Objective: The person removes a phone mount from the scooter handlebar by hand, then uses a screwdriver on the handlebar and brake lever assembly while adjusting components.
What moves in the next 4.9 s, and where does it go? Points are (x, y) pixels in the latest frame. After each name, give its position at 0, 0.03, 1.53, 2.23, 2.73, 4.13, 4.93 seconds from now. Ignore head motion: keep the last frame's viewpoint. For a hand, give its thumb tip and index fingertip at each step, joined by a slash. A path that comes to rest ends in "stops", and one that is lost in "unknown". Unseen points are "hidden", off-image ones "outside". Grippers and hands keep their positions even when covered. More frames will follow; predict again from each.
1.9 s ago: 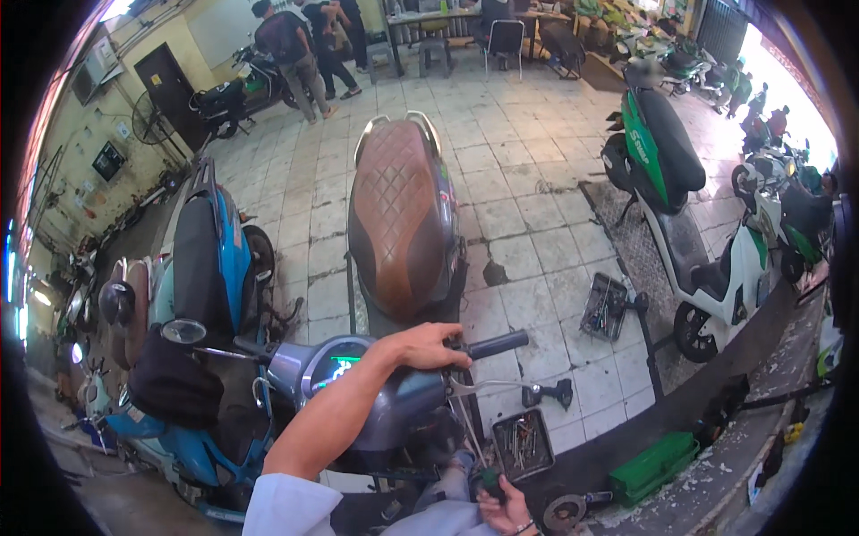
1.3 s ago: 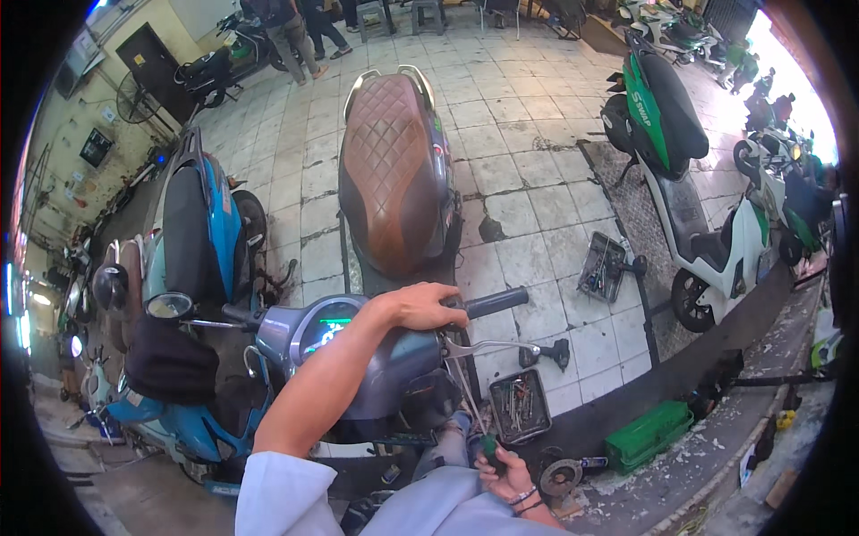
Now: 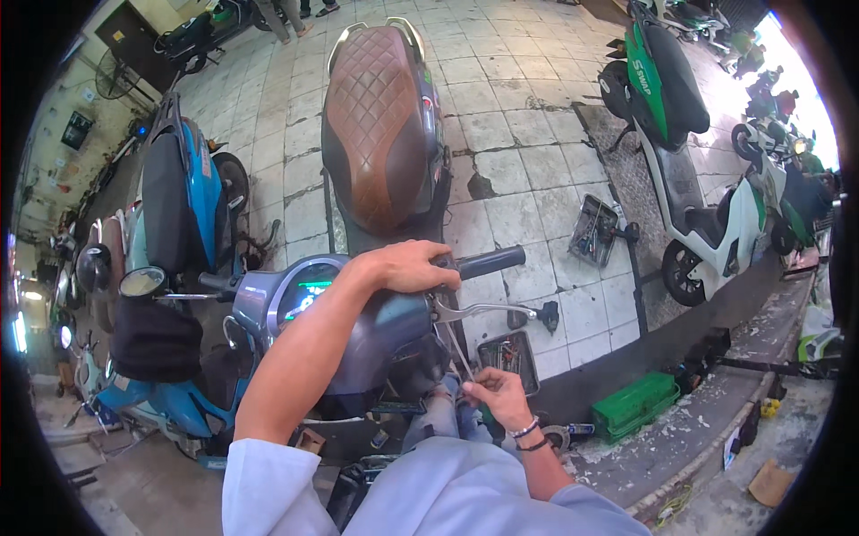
left hand: (457, 283)/(447, 267) (456, 283)/(447, 267) (454, 264)/(449, 263) (455, 269)/(447, 266) (458, 276)/(446, 265) unknown
right hand: (469, 381)/(465, 384) (468, 379)/(464, 383) (455, 354)/(457, 350) (449, 348)/(451, 346) (453, 347)/(455, 339) (441, 327)/(443, 327) (439, 326)/(440, 326)

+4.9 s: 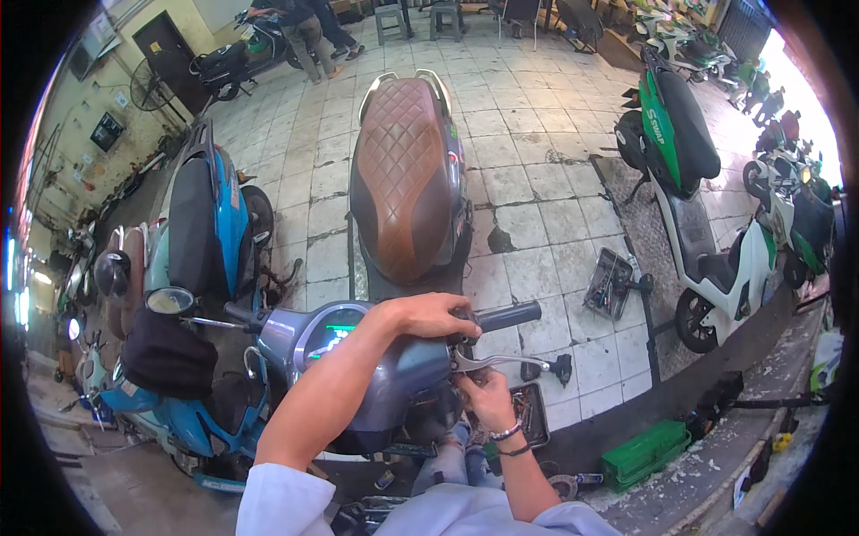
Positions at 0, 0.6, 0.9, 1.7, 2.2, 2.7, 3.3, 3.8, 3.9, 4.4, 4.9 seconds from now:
green-handled screwdriver: (472, 415) (474, 414) (470, 415) (480, 414) (456, 418) (457, 411) (455, 409) stops
left hand: (478, 331)/(467, 316) (479, 330)/(466, 314) (481, 331)/(466, 315) (479, 342)/(464, 318) (479, 340)/(466, 317) (475, 343)/(464, 318) (481, 339)/(467, 317) (480, 341)/(464, 319) (480, 344)/(464, 318) (478, 346)/(464, 316) (464, 293)/(452, 273)
right hand: (457, 375)/(458, 375) (462, 369)/(458, 364) (461, 360)/(459, 347) (467, 366)/(461, 364) (465, 346)/(464, 360) (463, 345)/(467, 354) (461, 348)/(461, 351) (461, 348)/(463, 356) (464, 348)/(464, 356) (461, 347)/(460, 350) (450, 351)/(455, 351)

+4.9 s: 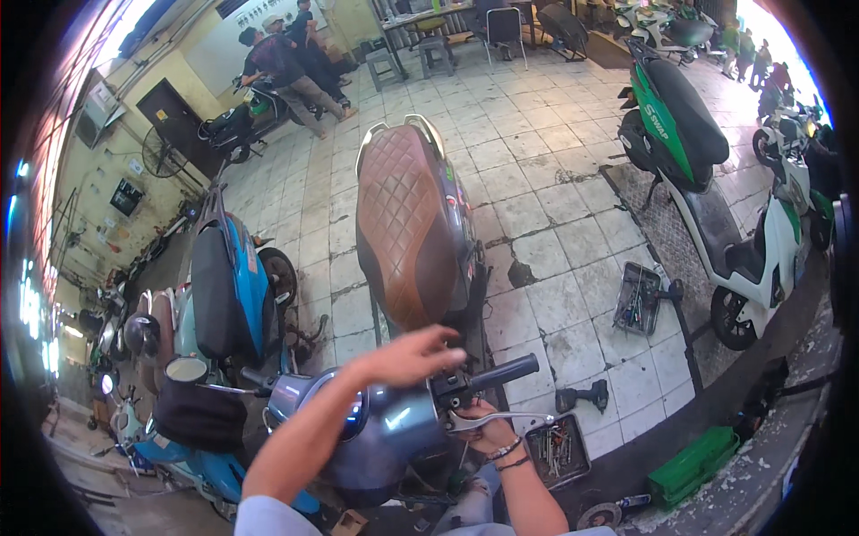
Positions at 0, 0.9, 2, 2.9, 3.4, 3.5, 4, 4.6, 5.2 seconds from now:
left hand: (458, 350)/(450, 327) (303, 163)/(279, 120) (449, 410)/(454, 396) (463, 409)/(469, 400) (444, 405)/(462, 400) (443, 404)/(455, 399) (445, 407)/(445, 399) (444, 409)/(448, 399) (447, 401)/(443, 355)

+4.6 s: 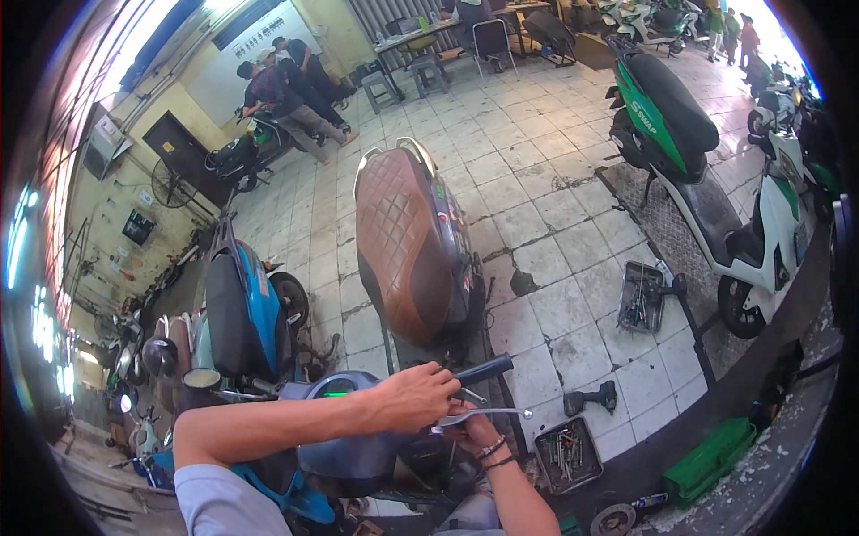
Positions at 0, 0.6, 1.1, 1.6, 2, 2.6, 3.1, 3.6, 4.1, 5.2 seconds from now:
left hand: (430, 407)/(434, 399) (433, 400)/(429, 359) (438, 385)/(437, 366) (439, 387)/(439, 365) (443, 384)/(443, 367) (441, 386)/(444, 365) (443, 394)/(447, 365) (438, 406)/(453, 374) (437, 411)/(444, 404) (416, 392)/(417, 378)

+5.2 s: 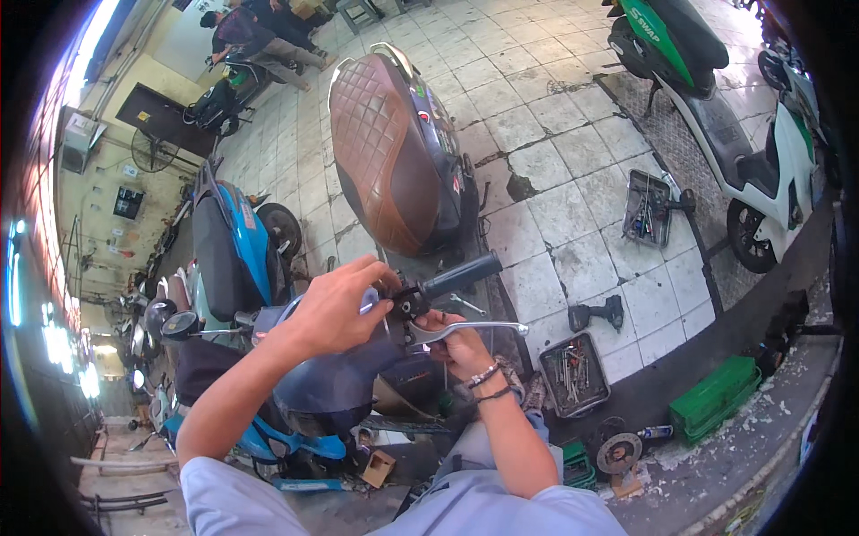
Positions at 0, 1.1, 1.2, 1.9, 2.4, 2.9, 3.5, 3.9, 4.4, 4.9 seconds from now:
green-handled screwdriver: hidden (511, 445) (512, 449) (499, 430) (458, 393) (458, 392) (459, 389) (453, 376) (452, 379) (457, 394)
left hand: (390, 306)/(390, 288) (486, 381)/(493, 378) (483, 379)/(490, 374) (461, 356)/(477, 365) (422, 331)/(443, 327) (421, 332)/(443, 327) (429, 337)/(437, 336) (430, 335)/(436, 333) (430, 338)/(437, 337) (426, 338)/(435, 340)
right hand: (433, 317)/(424, 311) (497, 386)/(494, 391) (497, 383)/(493, 388) (497, 449)/(491, 439) (465, 415)/(463, 379) (462, 414)/(455, 383) (460, 410)/(457, 381) (462, 407)/(461, 376) (462, 410)/(460, 380) (464, 409)/(450, 390)

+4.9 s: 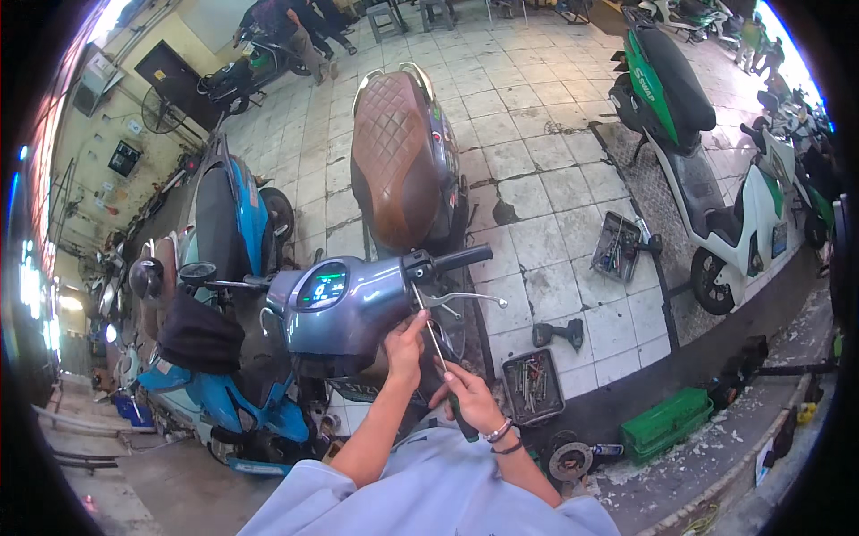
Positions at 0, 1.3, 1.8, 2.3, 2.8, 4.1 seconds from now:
left hand: (422, 311)/(428, 315) (422, 310)/(431, 320) (418, 310)/(431, 318) (419, 308)/(432, 316) (422, 313)/(431, 325) (416, 281)/(407, 266)
right hand: (448, 371)/(436, 357) (440, 370)/(437, 367) (433, 368)/(434, 370) (433, 365)/(428, 365) (429, 362)/(430, 361) (441, 359)/(440, 358)

